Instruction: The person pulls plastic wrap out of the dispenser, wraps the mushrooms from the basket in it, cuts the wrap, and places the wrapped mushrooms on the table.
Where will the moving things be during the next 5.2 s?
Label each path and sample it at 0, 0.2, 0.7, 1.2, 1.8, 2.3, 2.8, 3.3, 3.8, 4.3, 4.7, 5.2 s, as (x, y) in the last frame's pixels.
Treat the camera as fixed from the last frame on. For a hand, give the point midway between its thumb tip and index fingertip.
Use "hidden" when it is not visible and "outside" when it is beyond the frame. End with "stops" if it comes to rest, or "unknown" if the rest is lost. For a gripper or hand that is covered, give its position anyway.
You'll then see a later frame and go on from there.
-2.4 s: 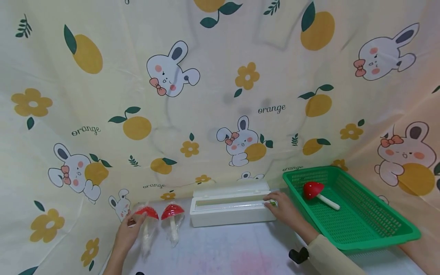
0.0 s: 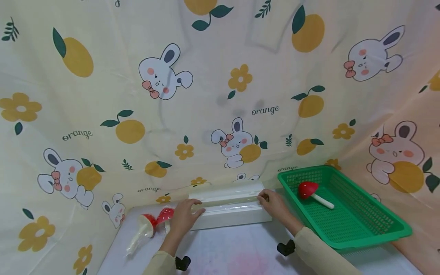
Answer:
clear plastic wrap sheet: (230, 207) (231, 206) (229, 205) (229, 204) (229, 203) (229, 201) (229, 199) (228, 197) (228, 194) (227, 191) (227, 188) (227, 185)
left hand: (207, 207) (209, 207) (205, 206) (204, 203) (203, 201) (203, 198) (202, 193) (201, 189) (200, 183) (198, 178) (197, 174) (195, 168)
right hand: (262, 198) (262, 197) (262, 199) (263, 199) (262, 193) (262, 190) (263, 185) (264, 180) (264, 174) (265, 168) (264, 163) (265, 157)

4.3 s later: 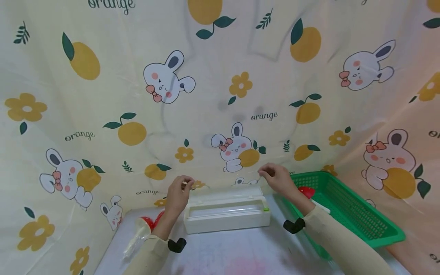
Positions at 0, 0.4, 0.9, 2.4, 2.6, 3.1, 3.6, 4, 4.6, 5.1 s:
clear plastic wrap sheet: (226, 194) (226, 191) (226, 188) (226, 209) (227, 215) (231, 232) (231, 246) (233, 250) stops
left hand: (197, 181) (197, 176) (195, 171) (187, 206) (188, 216) (198, 253) (202, 274) outside stops
right hand: (263, 172) (263, 167) (263, 161) (271, 206) (273, 215) (277, 241) (279, 271) outside (288, 236) (307, 193)

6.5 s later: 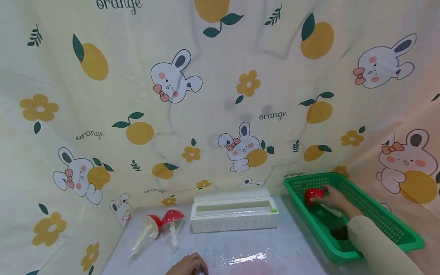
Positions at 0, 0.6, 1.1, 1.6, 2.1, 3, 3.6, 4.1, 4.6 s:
red-capped toy mushroom with white stem: (318, 199) (317, 191) (308, 173) (287, 175) (258, 206) (232, 243) (231, 244) (232, 242) (232, 240)
left hand: (210, 274) outside outside outside outside outside (215, 256) (221, 239) (219, 235)
right hand: (321, 193) (320, 188) (313, 172) (293, 176) (263, 206) (235, 240) (234, 239) (237, 235) (266, 270)

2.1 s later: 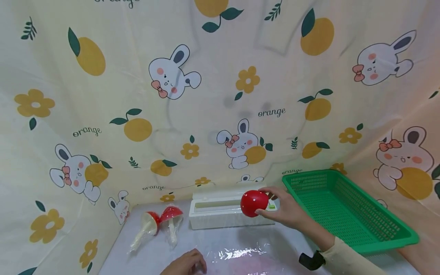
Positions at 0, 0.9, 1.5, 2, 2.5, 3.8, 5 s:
red-capped toy mushroom with white stem: (257, 203) (231, 240) (229, 240) (230, 239) (231, 236) stops
clear plastic wrap sheet: (240, 250) (238, 256) (239, 256) (238, 253) (240, 246) (237, 230) (236, 233)
left hand: (210, 273) outside (214, 252) (219, 236) (218, 232) (217, 230) (223, 234)
right hand: (262, 202) (234, 237) (232, 235) (236, 232) (264, 265) (265, 227) (249, 241)

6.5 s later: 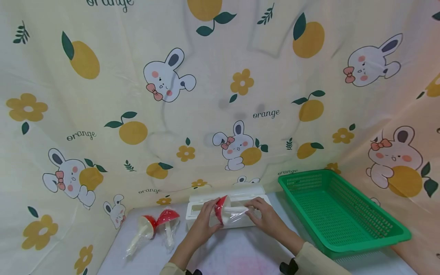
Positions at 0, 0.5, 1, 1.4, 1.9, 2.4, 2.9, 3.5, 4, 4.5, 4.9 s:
red-capped toy mushroom with white stem: (228, 210) (227, 208) (225, 199) (225, 193) (225, 187) (226, 181) (226, 177) (225, 173) (224, 177) (222, 197) (223, 204)
clear plastic wrap sheet: (234, 215) (234, 211) (233, 202) (232, 198) (233, 194) (233, 190) (233, 187) (232, 183) (232, 185) (232, 200) (232, 204)
left hand: (225, 212) (226, 209) (224, 200) (223, 195) (223, 189) (223, 184) (222, 180) (221, 176) (222, 179) (220, 194) (218, 197)
right hand: (249, 210) (251, 208) (249, 198) (248, 190) (248, 185) (248, 180) (249, 176) (248, 171) (248, 174) (247, 193) (246, 203)

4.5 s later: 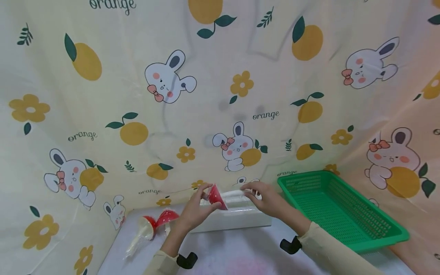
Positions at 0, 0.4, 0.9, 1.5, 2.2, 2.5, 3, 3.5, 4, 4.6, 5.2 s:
red-capped toy mushroom with white stem: (222, 197) (223, 204) (223, 205) (224, 205) (224, 198) (224, 193) (224, 188) (223, 186) (224, 205) (225, 233) (226, 237)
clear plastic wrap sheet: (232, 200) (232, 205) (231, 205) (232, 204) (232, 199) (232, 196) (232, 192) (232, 191) (232, 206) (233, 228) (233, 233)
left hand: (220, 194) (218, 198) (219, 205) (220, 206) (220, 197) (220, 193) (219, 188) (219, 187) (220, 205) (224, 232) (226, 234)
right hand: (246, 193) (245, 204) (246, 203) (245, 203) (247, 197) (247, 193) (247, 189) (246, 188) (248, 204) (250, 234) (252, 240)

